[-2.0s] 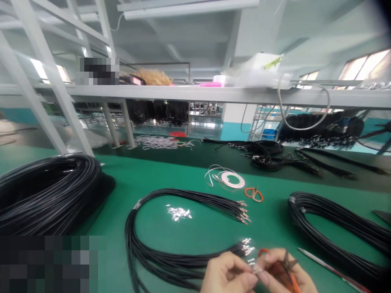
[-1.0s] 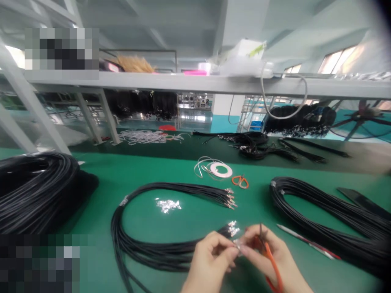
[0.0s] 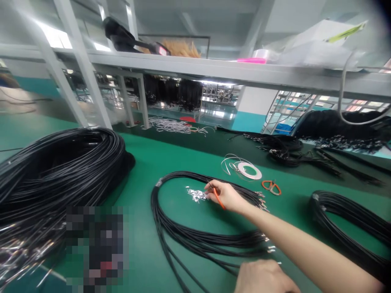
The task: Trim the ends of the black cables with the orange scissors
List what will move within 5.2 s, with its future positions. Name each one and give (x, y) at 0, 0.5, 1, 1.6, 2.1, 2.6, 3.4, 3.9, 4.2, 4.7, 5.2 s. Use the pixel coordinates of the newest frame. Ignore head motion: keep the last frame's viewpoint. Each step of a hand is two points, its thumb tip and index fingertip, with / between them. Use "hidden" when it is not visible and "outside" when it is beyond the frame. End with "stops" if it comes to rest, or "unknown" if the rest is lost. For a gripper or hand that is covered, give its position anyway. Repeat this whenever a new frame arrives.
orange-handled scissors: (218, 198) (313, 245) (320, 257) (330, 279) (322, 259) (321, 257) (326, 273) (325, 266) (328, 270) (320, 259) (330, 253)
black cable: (275, 286) (259, 243) (264, 243) (265, 244) (264, 242) (267, 246) (268, 244) (268, 243) (268, 245) (267, 246) (266, 242)
left hand: outside (274, 244)/(279, 250) (283, 247)/(279, 246) (273, 243)/(280, 246) (277, 246)/(283, 251) (283, 250)/(287, 254) (290, 251)/(280, 248) (285, 250)/(280, 244) (283, 249)/(286, 250) (279, 249)/(286, 254) (277, 244)/(285, 248)
right hand: (207, 196)/(205, 191) (287, 235)/(282, 226) (291, 244)/(290, 231) (294, 251)/(296, 240) (291, 245)/(293, 232) (290, 244)/(289, 232) (292, 250)/(301, 244) (292, 244)/(300, 237) (293, 246)/(300, 238) (290, 241)/(290, 230) (310, 231)/(297, 229)

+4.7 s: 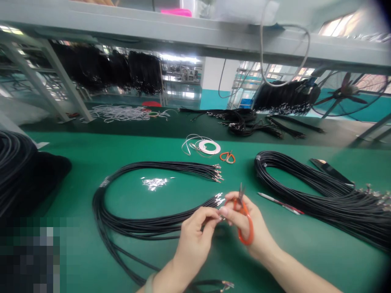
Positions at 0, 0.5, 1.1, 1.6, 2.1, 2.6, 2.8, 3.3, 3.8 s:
orange-handled scissors: (243, 215) (249, 208) (243, 229) (241, 227) (254, 202) (241, 225) (243, 227) (239, 204) (237, 229)
black cable: (208, 217) (207, 214) (207, 214) (206, 216) (214, 223) (215, 230) (212, 232) (195, 209) (189, 180)
black cable: hidden hidden hidden hidden (212, 224) (212, 224) (212, 224) (212, 224) (211, 237)
left hand: (216, 217)/(220, 220) (215, 213)/(220, 214) (217, 211)/(219, 212) (216, 214)/(220, 216) (163, 186)/(162, 187) (179, 191)/(176, 197) (211, 240)/(219, 231) (202, 208)/(205, 212) (190, 186)/(189, 184)
right hand: (222, 208)/(226, 197) (236, 195)/(230, 196) (229, 234)/(230, 240) (227, 234)/(230, 240) (243, 193)/(236, 203) (231, 242)/(225, 231) (241, 255)/(232, 238) (224, 205)/(227, 199) (229, 232)/(223, 223)

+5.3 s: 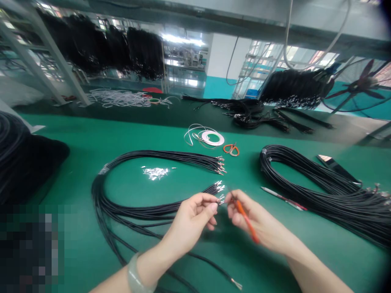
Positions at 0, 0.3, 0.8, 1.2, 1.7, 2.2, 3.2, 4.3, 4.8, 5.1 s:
orange-handled scissors: (244, 216) (235, 227) (235, 228) (236, 226) (246, 215) (248, 211) (233, 224) (201, 159) (234, 205) (235, 205)
black cable: (206, 204) (208, 206) (208, 209) (207, 211) (207, 209) (210, 210) (203, 213) (190, 202) (196, 205) (198, 205)
left hand: (220, 205)/(219, 204) (221, 207)/(219, 205) (221, 210)/(220, 211) (222, 210)/(222, 214) (223, 207)/(222, 216) (225, 209)/(221, 215) (220, 206)/(217, 220) (208, 199)/(210, 196) (216, 203)/(211, 205) (219, 204)/(211, 207)
right hand: (230, 212)/(228, 206) (218, 226)/(221, 219) (218, 225)/(223, 223) (221, 228)/(223, 225) (226, 222)/(226, 211) (227, 208)/(235, 197) (226, 222)/(219, 226) (184, 158)/(189, 154) (214, 201)/(221, 191) (214, 201)/(222, 191)

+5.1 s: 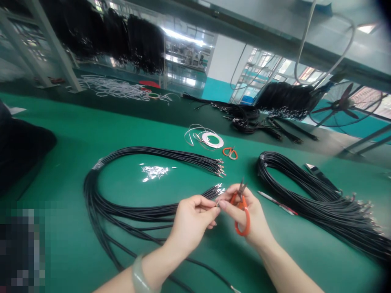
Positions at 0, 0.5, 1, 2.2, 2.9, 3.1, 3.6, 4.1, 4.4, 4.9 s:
orange-handled scissors: (241, 209) (241, 209) (240, 209) (247, 227) (245, 235) (271, 238) (272, 260) (265, 267) (263, 267) (260, 268)
black cable: (206, 208) (206, 209) (206, 211) (209, 210) (212, 218) (220, 232) (225, 250) (227, 254) stops
left hand: (224, 207)/(216, 210) (222, 208)/(217, 213) (218, 210)/(218, 217) (223, 203)/(219, 213) (227, 211)/(221, 219) (235, 226)/(229, 231) (242, 244)/(237, 251) (241, 251)/(237, 258) (243, 251)/(238, 258) (246, 248)/(239, 254)
right hand: (220, 204)/(228, 194) (221, 204)/(225, 190) (221, 206)/(225, 192) (230, 219)/(235, 219) (229, 233)/(232, 234) (245, 244)/(243, 226) outside/(257, 269) outside/(251, 269) outside/(252, 266) outside/(257, 269)

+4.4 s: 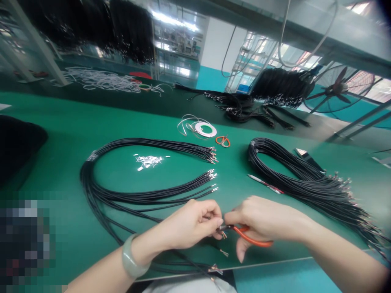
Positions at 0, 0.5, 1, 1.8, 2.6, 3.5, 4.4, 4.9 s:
orange-handled scissors: (244, 234) (242, 235) (233, 186) (233, 186) (225, 204) (226, 207) (235, 195) (235, 195)
left hand: (226, 221)/(222, 227) (228, 218)/(223, 224) (145, 163)/(147, 163) (201, 198)/(202, 199) (212, 191)/(212, 191) (215, 194)/(214, 199) (216, 190)/(214, 201) (217, 192)/(210, 195)
right hand: (235, 263)/(236, 234) (233, 257)/(240, 236) (220, 184)/(221, 180) (220, 189)/(224, 182) (210, 204)/(215, 200) (211, 209)/(214, 205) (215, 192)/(220, 186) (218, 188)/(222, 184)

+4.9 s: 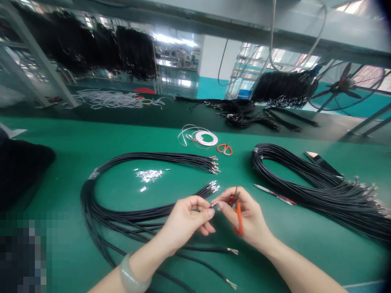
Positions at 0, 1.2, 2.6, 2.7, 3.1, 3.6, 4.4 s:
orange-handled scissors: (238, 213) (237, 208) (236, 217) (230, 220) (236, 219) (180, 189) (233, 198)
black cable: (200, 210) (201, 211) (201, 217) (200, 216) (185, 205) (196, 219) (194, 208)
left hand: (218, 210)/(212, 212) (217, 209)/(214, 215) (218, 217)/(217, 233) (215, 214)/(213, 229) (198, 196)/(200, 201) (210, 216)/(213, 214) (208, 203)/(208, 204)
right hand: (220, 205)/(223, 200) (216, 207)/(223, 196) (219, 214)/(219, 212) (221, 219)/(213, 222) (228, 219)/(219, 220) (166, 189)/(169, 182) (215, 191)/(219, 183)

